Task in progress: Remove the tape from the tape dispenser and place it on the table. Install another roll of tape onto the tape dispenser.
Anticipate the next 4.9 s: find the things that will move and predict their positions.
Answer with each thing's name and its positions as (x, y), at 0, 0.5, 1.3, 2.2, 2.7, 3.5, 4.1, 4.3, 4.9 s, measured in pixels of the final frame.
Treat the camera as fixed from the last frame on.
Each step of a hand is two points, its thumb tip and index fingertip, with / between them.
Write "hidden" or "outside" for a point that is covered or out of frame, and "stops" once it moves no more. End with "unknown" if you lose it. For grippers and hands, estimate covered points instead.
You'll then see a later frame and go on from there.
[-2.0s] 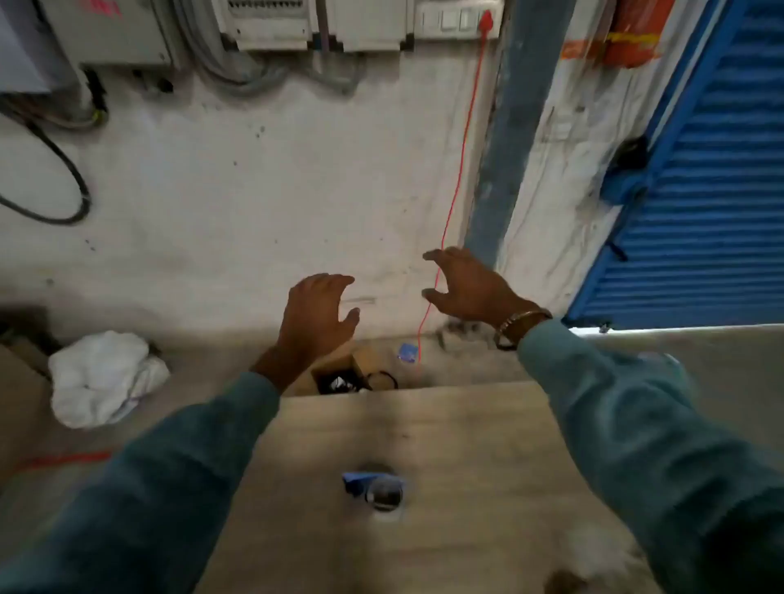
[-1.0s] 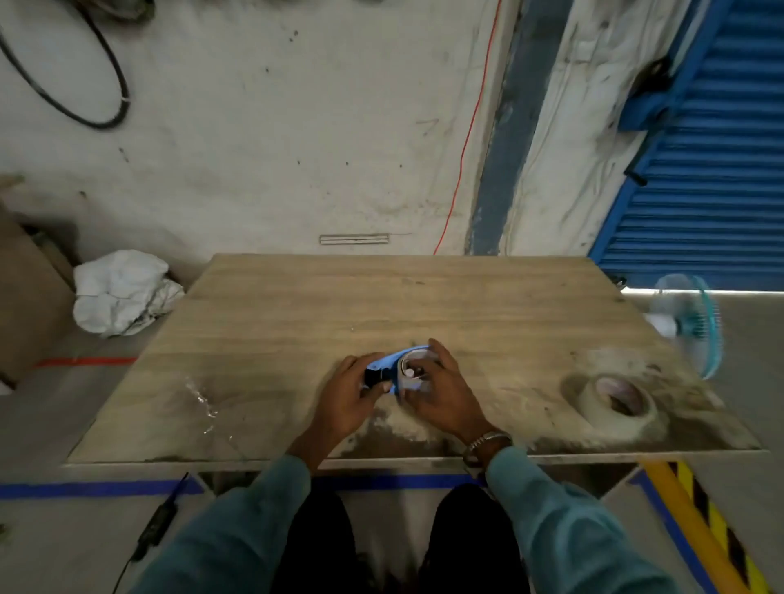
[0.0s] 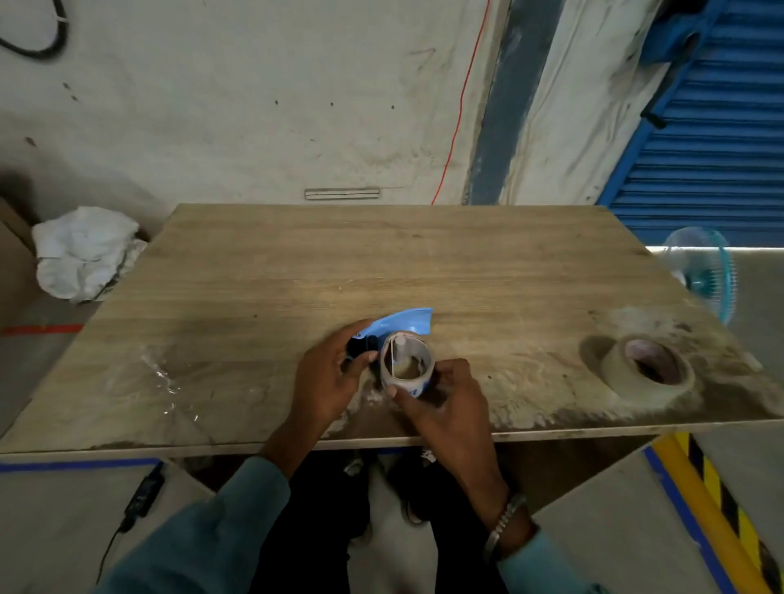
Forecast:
blue tape dispenser: (385, 336) (382, 338) (401, 335) (392, 339) (371, 337) (377, 340) (379, 338) (380, 338) (391, 340)
thin white Flipkart tape roll: (407, 363) (412, 351) (513, 315) stops
thick clear tape roll: (647, 370) (647, 370) (647, 370) (453, 322) (407, 340) (420, 345) (417, 355) stops
left hand: (375, 352)/(372, 318) (375, 353)/(369, 322) (373, 341)/(369, 310) (378, 350)/(370, 311) (358, 356)/(367, 312) (380, 353)/(374, 314) stops
right hand: (389, 393)/(427, 376) (389, 372)/(415, 322) (523, 331)/(548, 300) (434, 352)/(449, 321) (387, 364)/(391, 323) (406, 369)/(398, 331) (415, 387)/(423, 327) (430, 389)/(426, 355) (389, 391)/(431, 373)

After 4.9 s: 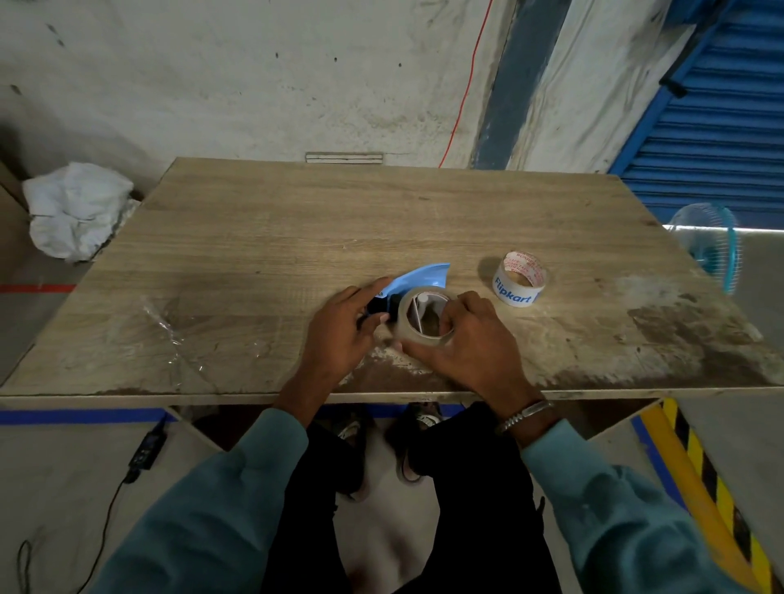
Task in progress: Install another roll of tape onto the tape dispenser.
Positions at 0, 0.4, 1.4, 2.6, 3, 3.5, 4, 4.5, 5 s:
blue tape dispenser: (399, 293) (398, 295) (414, 301) (388, 298) (377, 306) (391, 316) (343, 377) (332, 383) (321, 389)
thick clear tape roll: (426, 317) (426, 321) (438, 362) (437, 327) (428, 331) (444, 345) (396, 367) (391, 390) (373, 370)
left hand: (383, 312)/(385, 274) (381, 315)/(386, 276) (387, 301)/(398, 293) (371, 327)/(374, 304) (359, 339)/(363, 328) (366, 351)/(365, 326) (313, 303)/(351, 301) (319, 314)/(330, 285) (332, 326)/(320, 292)
right hand: (395, 347)/(436, 332) (404, 355)/(434, 308) (468, 322)/(405, 324) (436, 336)/(466, 279) (408, 369)/(449, 283) (448, 329)/(473, 290) (408, 357)/(429, 294) (412, 383)/(418, 312) (354, 443)/(396, 387)

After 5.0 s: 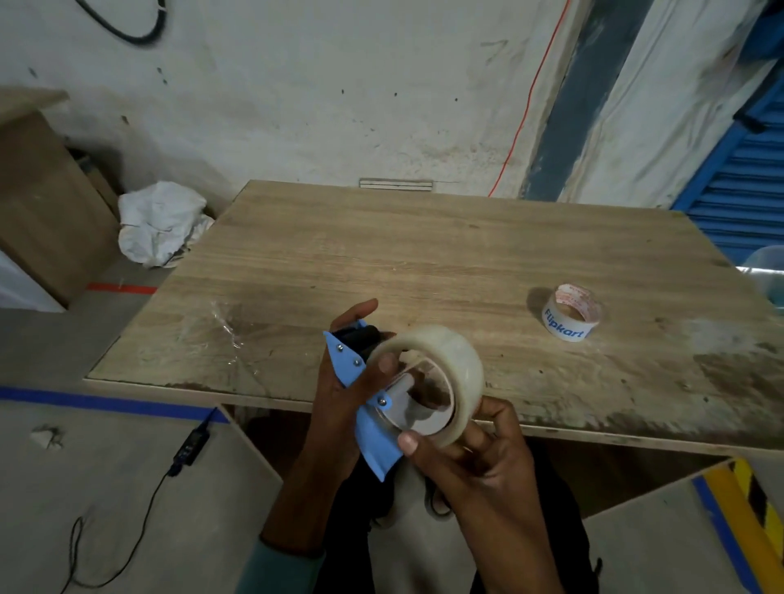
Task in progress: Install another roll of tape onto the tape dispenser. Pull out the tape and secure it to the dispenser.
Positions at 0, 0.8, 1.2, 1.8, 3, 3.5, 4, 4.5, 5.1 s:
blue tape dispenser: (370, 402) (363, 406) (346, 403) (366, 427) (361, 417) (356, 418) (364, 436) (367, 431) (366, 413)
thick clear tape roll: (424, 387) (421, 391) (394, 377) (424, 413) (412, 384) (407, 386) (421, 414) (434, 430) (422, 403)
left hand: (386, 342)/(374, 309) (385, 350)/(375, 308) (358, 341)/(352, 315) (396, 369)/(388, 331) (370, 359)/(390, 365) (366, 362)/(389, 359) (388, 387)/(370, 338) (406, 447)/(370, 311) (393, 370)/(348, 311)
right hand: (400, 457)/(441, 408) (481, 372)/(467, 361) (496, 392)/(498, 400) (543, 352)/(538, 357) (503, 332)/(554, 275) (465, 356)/(443, 348) (459, 388)/(437, 355) (459, 394)/(447, 370) (456, 379)/(441, 350)

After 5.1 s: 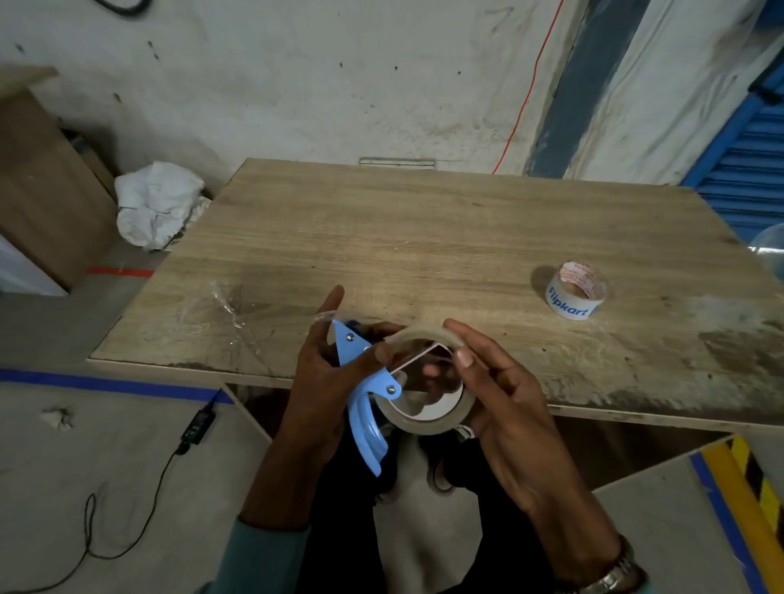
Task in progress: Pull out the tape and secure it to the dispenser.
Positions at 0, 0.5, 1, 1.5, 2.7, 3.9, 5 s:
blue tape dispenser: (369, 389) (362, 384) (357, 379) (350, 371) (339, 382) (368, 409) (375, 428)
thick clear tape roll: (425, 380) (414, 379) (403, 379) (390, 393) (384, 414) (403, 452) (425, 468)

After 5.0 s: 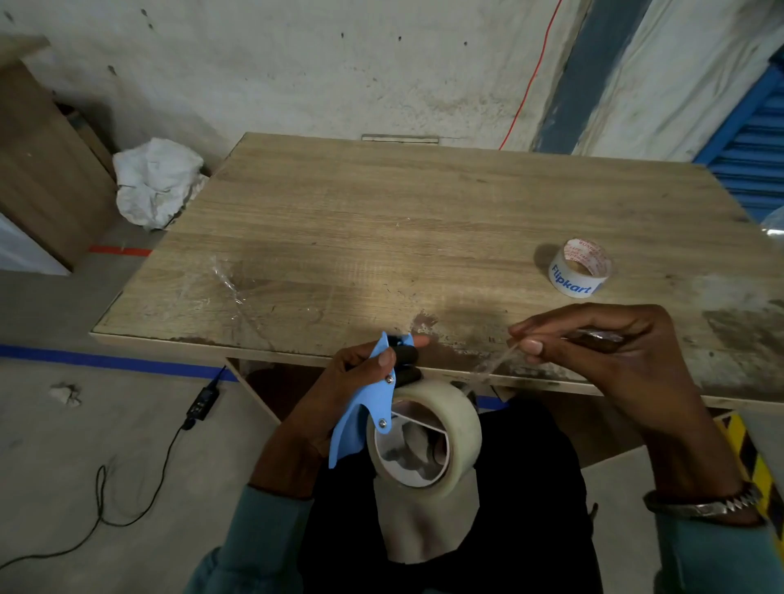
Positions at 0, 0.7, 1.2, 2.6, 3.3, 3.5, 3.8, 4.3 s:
blue tape dispenser: (375, 399) (390, 408) (411, 397) (377, 342) (525, 315) (527, 325) (509, 338) (473, 305)
thick clear tape roll: (424, 438) (452, 432) (462, 406) (424, 367) (487, 361) (495, 378) (493, 393) (471, 342)
left hand: (392, 368)/(401, 366) (408, 356)/(410, 368) (428, 359)/(421, 351) (382, 322)/(417, 323) (410, 346)/(421, 287) (439, 362)/(442, 307) (425, 354)/(433, 353) (419, 327)/(419, 337)
right hand: (532, 344)/(525, 330) (487, 305)/(494, 255) (476, 295)/(492, 272) (491, 298)/(511, 286) (540, 330)/(477, 330) (546, 337)/(480, 344) (565, 319)/(465, 348) (469, 327)/(458, 327)

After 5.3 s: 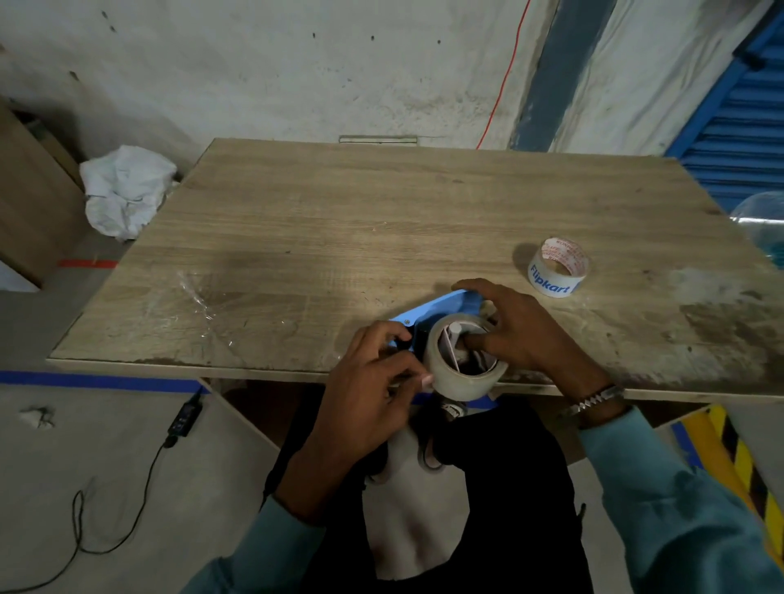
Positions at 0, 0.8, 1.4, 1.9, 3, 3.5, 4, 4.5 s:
left hand: (425, 375)/(422, 377) (431, 375)/(425, 374) (426, 352)/(422, 354) (435, 364)/(423, 327) (426, 316)/(426, 313) (402, 324)/(406, 320) (408, 324)/(406, 331) (397, 342)/(393, 342)
right hand: (459, 341)/(455, 288) (460, 337)/(452, 293) (464, 331)/(452, 308) (462, 332)/(450, 303) (460, 331)/(447, 302) (461, 330)/(449, 303) (460, 329)/(453, 303) (459, 330)/(446, 296)

